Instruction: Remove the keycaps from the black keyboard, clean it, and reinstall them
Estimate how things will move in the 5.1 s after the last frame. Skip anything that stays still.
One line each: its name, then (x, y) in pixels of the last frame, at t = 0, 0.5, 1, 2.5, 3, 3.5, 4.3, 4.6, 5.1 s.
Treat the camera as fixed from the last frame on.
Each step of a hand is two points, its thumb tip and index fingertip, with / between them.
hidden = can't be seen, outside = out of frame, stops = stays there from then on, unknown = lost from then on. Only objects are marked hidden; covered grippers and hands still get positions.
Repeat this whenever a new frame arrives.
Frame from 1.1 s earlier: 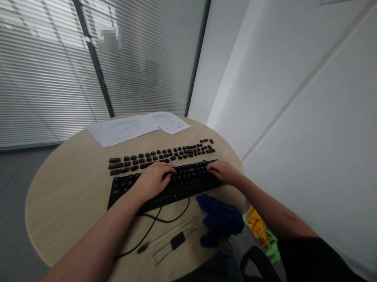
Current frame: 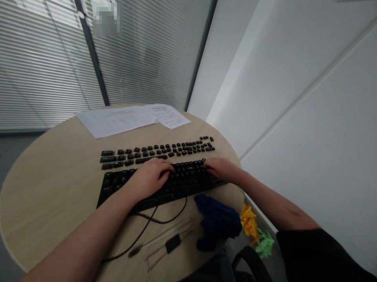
small black keycap: (201, 138) (201, 138) (201, 138) (212, 165) (213, 165) (212, 166) (208, 168) hidden hidden
right hand: (210, 170)/(206, 171) (208, 172)/(209, 175) (207, 137)/(204, 137) (215, 169)/(215, 170) (217, 169)/(215, 171) (217, 169)/(215, 171) (214, 174)/(211, 175) (214, 149)/(212, 149) (205, 138)/(204, 136)

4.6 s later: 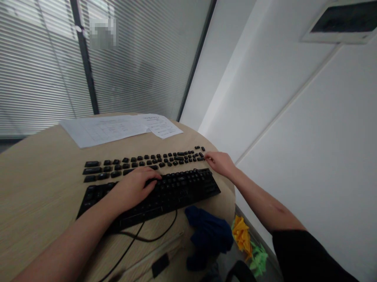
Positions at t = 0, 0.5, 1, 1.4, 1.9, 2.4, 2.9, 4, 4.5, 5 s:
small black keycap: (196, 148) (196, 147) (204, 153) (208, 174) (205, 176) (206, 177) (206, 176) (205, 178) (208, 176) (205, 178)
right hand: (206, 159)/(203, 159) (197, 148)/(196, 146) (204, 156)/(204, 155) (210, 177)/(209, 178) (207, 179)/(204, 176) (207, 179)/(203, 176) (207, 179)/(205, 176) (206, 181)/(204, 179) (209, 177)/(207, 176) (207, 180)/(205, 179)

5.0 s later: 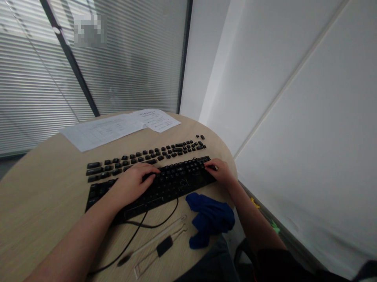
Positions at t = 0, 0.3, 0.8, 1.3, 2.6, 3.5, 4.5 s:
small black keycap: (198, 136) (198, 136) (198, 136) (198, 136) (195, 133) (209, 161) hidden
right hand: (207, 168)/(204, 167) (208, 166)/(204, 166) (208, 166)/(205, 166) (207, 166)/(204, 168) (197, 135)/(196, 134) (212, 165)/(208, 166) (210, 142)/(208, 142)

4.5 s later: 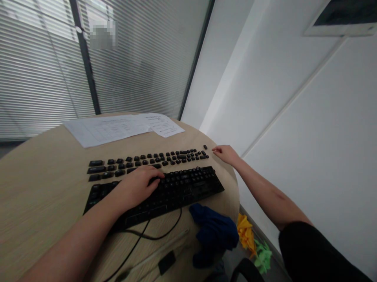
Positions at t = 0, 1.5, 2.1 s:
black keycap: (206, 147) (218, 175) (217, 178)
right hand: (214, 153)/(212, 152) (219, 176)/(217, 177) (218, 180)/(215, 181)

